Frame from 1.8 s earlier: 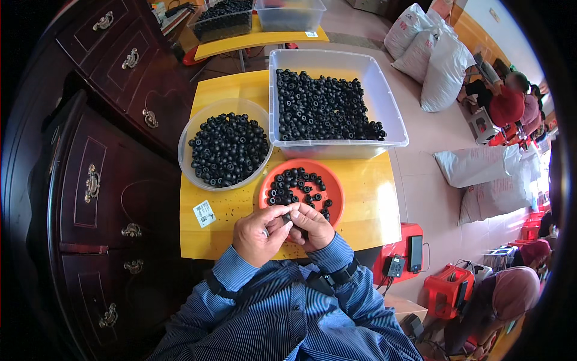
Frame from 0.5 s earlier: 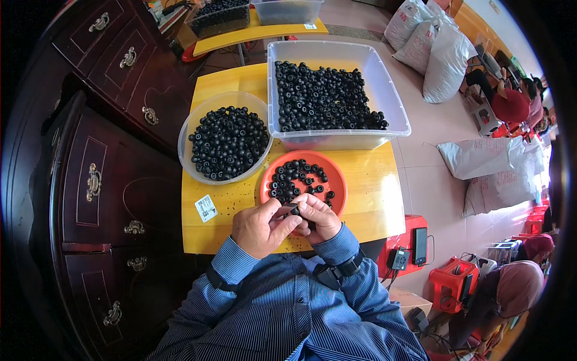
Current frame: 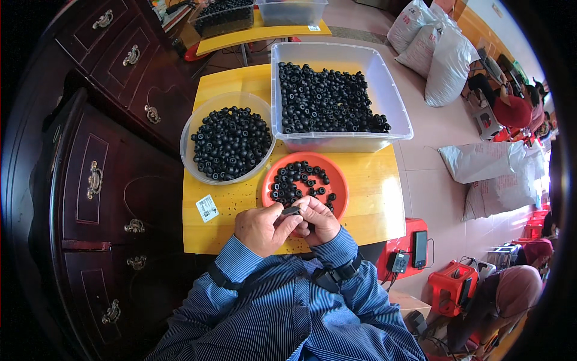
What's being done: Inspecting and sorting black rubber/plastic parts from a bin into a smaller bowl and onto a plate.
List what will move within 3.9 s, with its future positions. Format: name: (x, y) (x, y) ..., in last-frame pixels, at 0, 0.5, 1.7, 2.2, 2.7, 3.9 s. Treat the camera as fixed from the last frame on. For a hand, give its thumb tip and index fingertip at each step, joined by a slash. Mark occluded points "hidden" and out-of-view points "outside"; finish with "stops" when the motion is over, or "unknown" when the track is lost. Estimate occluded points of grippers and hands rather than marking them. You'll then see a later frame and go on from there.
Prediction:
small flat trimming blade: (288, 211) (286, 212) (281, 209) (291, 221) hidden (287, 224)
black rubber ring: (296, 212) (291, 211) (291, 207) (297, 220) (301, 217) (298, 224)
left hand: (298, 217)/(280, 219) (295, 217)/(288, 203) (289, 212)/(289, 204) (298, 230)/(302, 208) (295, 225)/(287, 218) (297, 229)/(288, 219)
right hand: (303, 204)/(297, 204) (299, 203)/(293, 202) (302, 206)/(288, 209) (305, 213)/(297, 218) (311, 208)/(298, 212) (305, 214)/(296, 222)

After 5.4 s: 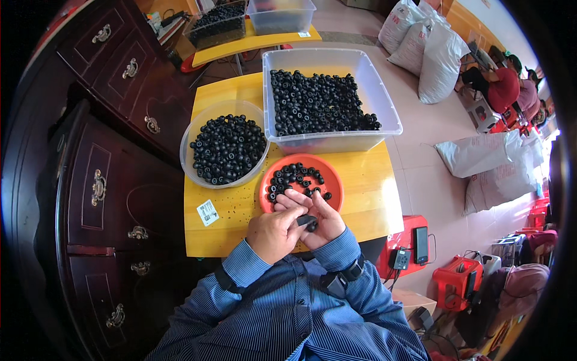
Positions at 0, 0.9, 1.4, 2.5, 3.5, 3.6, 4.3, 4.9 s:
small flat trimming blade: (305, 219) (292, 216) (281, 209) (288, 218) (305, 225) (305, 226) (294, 221) (285, 215)
black rubber ring: (311, 227) (295, 215) (295, 215) (293, 217) hidden hidden hidden hidden
black rubber ring: hidden (313, 232) (312, 232) (310, 234) (310, 223) (309, 225) (297, 220) (301, 219)
left hand: (303, 223)/(303, 209) (294, 220)/(299, 202) (289, 219)/(279, 208) (295, 225)/(280, 225) (304, 231)/(304, 214) (306, 232)/(306, 215) (301, 228)/(301, 210) (294, 225)/(282, 215)
right hand: (318, 190)/(287, 191) (302, 210)/(295, 201) (303, 211)/(297, 205) (300, 212)/(297, 211) (320, 193)/(294, 196) (319, 193)/(294, 196) (304, 213)/(294, 212) (309, 214)/(300, 211)

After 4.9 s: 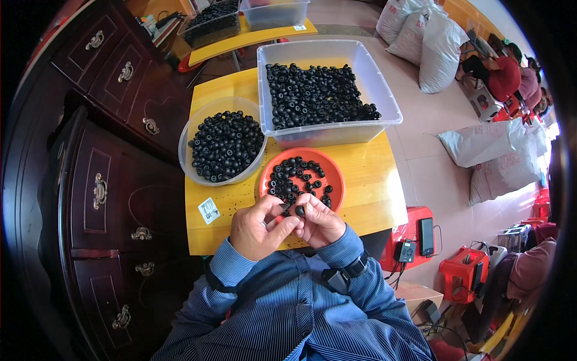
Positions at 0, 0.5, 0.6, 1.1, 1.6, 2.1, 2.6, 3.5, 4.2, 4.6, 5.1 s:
small flat trimming blade: (284, 208) (289, 213) (289, 213) (290, 213) (288, 208) (291, 209) (289, 211) (278, 221) stops
left hand: (294, 217)/(282, 207) (304, 222)/(280, 218) (304, 222)/(280, 218) (301, 220)/(281, 218) (302, 218)/(280, 215) (301, 218)/(283, 217) (294, 217)/(287, 203) (283, 232)/(274, 217) stops
right hand: (309, 206)/(300, 203) (302, 207)/(296, 205) (302, 207)/(297, 206) (303, 207)/(299, 207) (302, 206)/(299, 205) (303, 204)/(299, 204) (302, 205)/(297, 201) (306, 191)/(310, 169) (302, 210)/(305, 192) (300, 204)/(307, 191) (299, 204)/(308, 193)

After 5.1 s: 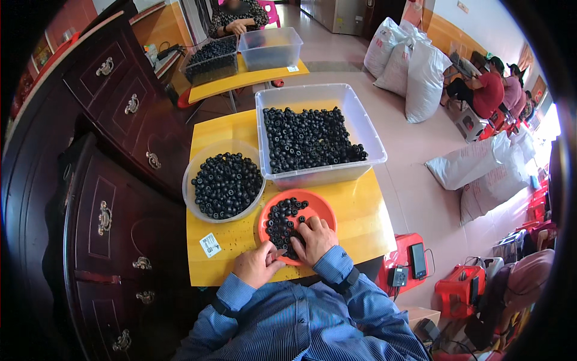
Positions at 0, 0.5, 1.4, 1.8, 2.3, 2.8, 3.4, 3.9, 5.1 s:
small flat trimming blade: (279, 253) (279, 253) (278, 254) (279, 246) (284, 252) (300, 260) hidden hidden (279, 247)
handful of black rubber rings: hidden hidden (323, 231) (315, 241) (313, 243) (300, 249) (295, 256) stops
left hand: (283, 265)/(272, 254) (283, 266)/(272, 254) (283, 263)/(273, 252) (282, 253)/(276, 245) (289, 259)/(282, 250) (297, 262)/(296, 246) (286, 244)/(282, 234) (280, 243)/(280, 235) (288, 251)/(273, 249)
right hand: (296, 238)/(304, 228) (295, 236)/(303, 228) (318, 207)/(308, 217) (312, 213)/(301, 222) (305, 216)/(296, 217) (298, 225)/(288, 226) (290, 234)/(273, 236) (293, 232)/(284, 240) (292, 233)/(280, 240)

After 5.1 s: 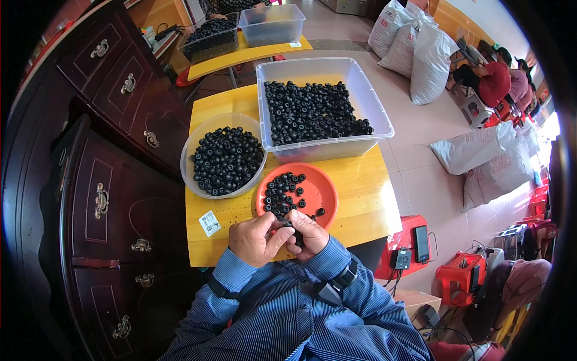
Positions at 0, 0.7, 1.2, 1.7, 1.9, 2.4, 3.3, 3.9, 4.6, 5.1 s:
black rubber ring: (287, 224) (287, 223) (286, 226) (285, 225) (284, 225) (285, 224) (285, 226) (285, 229) (286, 227) (262, 199)
left hand: (290, 229)/(274, 226) (291, 229)/(274, 233) (293, 231)/(271, 231) (292, 232)/(270, 231) (290, 230)/(269, 232) (293, 231)/(270, 228) (293, 236)/(271, 234) (294, 236)/(270, 234) (288, 231)/(280, 220) (268, 202)/(261, 197)

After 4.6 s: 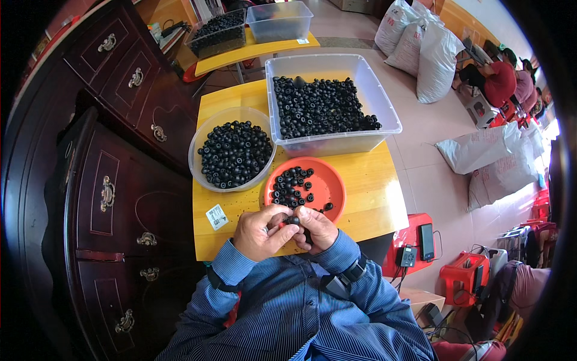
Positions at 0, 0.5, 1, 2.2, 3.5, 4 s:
small flat trimming blade: (288, 221) (294, 220) (300, 219) (294, 216) (291, 212) (295, 215)
black rubber ring: (295, 221) (272, 192) hidden hidden hidden hidden
left hand: (296, 225)/(289, 214) (278, 196)/(270, 190) (302, 225)/(299, 212) (300, 222)/(294, 211) (291, 215)/(285, 211) (307, 221)/(287, 217)
right hand: (303, 204)/(291, 218) (304, 200)/(293, 214) (316, 196)/(294, 200) (304, 203)/(292, 215) (309, 202)/(300, 211) (304, 203)/(301, 212)

